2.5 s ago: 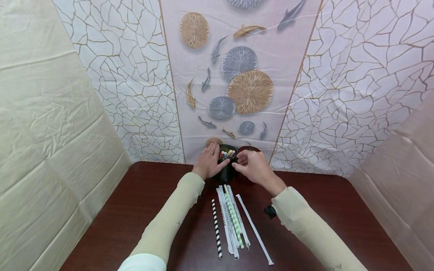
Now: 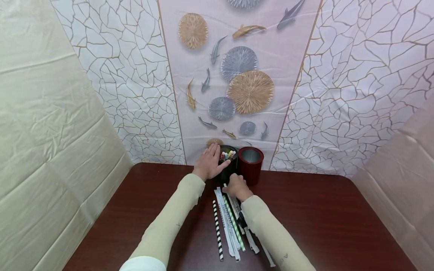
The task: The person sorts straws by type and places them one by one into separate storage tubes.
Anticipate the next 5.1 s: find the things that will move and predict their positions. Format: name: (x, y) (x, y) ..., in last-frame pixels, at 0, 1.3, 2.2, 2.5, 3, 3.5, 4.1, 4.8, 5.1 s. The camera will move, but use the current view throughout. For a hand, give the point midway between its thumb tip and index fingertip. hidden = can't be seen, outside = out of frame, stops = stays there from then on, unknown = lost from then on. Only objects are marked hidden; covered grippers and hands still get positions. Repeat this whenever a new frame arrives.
plain white paper straw: (234, 210) (249, 201) (239, 143) (235, 131) (232, 132) (232, 149) (232, 154) stops
right hand: (230, 185) (243, 181) (239, 122) (239, 112) (239, 117) (236, 126) (238, 138) (225, 174) (222, 187)

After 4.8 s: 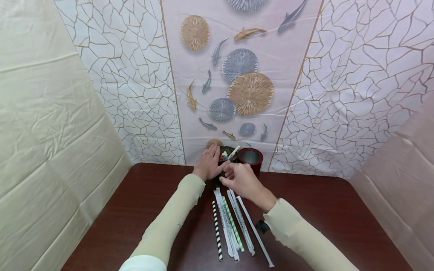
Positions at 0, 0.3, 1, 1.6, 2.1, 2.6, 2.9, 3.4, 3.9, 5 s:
black and white striped straw: (217, 230) (217, 230) (217, 230) (217, 230) (219, 229) (224, 228) (230, 226) (241, 216) (246, 185) (238, 128)
right hand: (225, 174) (222, 188) (219, 211) (218, 209) (217, 201) (222, 207) (229, 206) (240, 194) (249, 164) (246, 115)

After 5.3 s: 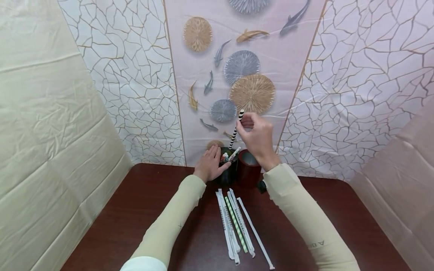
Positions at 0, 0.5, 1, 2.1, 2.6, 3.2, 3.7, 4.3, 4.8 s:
black and white striped straw: (235, 132) (231, 150) stops
green and white striped straw: (236, 224) (236, 224) (236, 224) (236, 224) (236, 224) (236, 224) (236, 224) (239, 220) (244, 205)
right hand: (243, 120) (237, 126) (240, 133) (237, 180) (235, 199) (234, 204) (233, 202) (236, 199) (240, 184)

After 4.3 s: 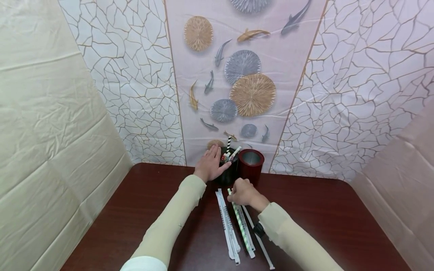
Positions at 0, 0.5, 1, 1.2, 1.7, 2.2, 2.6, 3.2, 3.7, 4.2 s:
green and white striped straw: (239, 220) (244, 205) (243, 173) (243, 152) (237, 128) (229, 134) (228, 146) stops
right hand: (236, 199) (240, 184) (242, 150) (244, 131) (244, 111) (236, 120) (238, 125) (256, 134) (258, 146) (257, 154)

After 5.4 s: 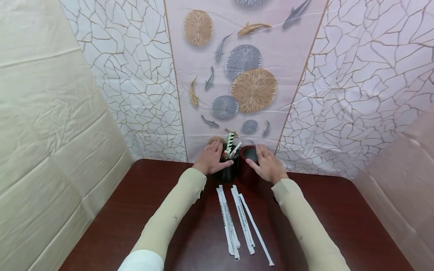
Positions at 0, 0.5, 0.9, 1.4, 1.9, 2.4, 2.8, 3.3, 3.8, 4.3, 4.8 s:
paper-wrapped straw: (224, 221) (224, 221) (224, 221) (224, 221) (224, 220) (223, 219) (220, 215) (216, 198) (215, 176) (225, 146) (237, 128)
left hand: (231, 152) (222, 163) (220, 186) (221, 197) (223, 199) (222, 198) (221, 193) (217, 179) (215, 157) (225, 130) (237, 112)

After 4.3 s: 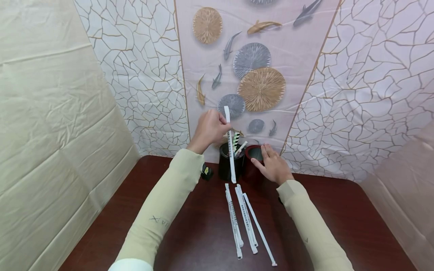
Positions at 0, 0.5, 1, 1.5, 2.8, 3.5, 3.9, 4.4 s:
paper-wrapped straw: (231, 145) (243, 127) (250, 122) (254, 132) (251, 151) stops
left hand: (232, 129) (245, 111) (252, 109) (256, 121) (225, 151) (227, 191) (231, 198) (231, 201)

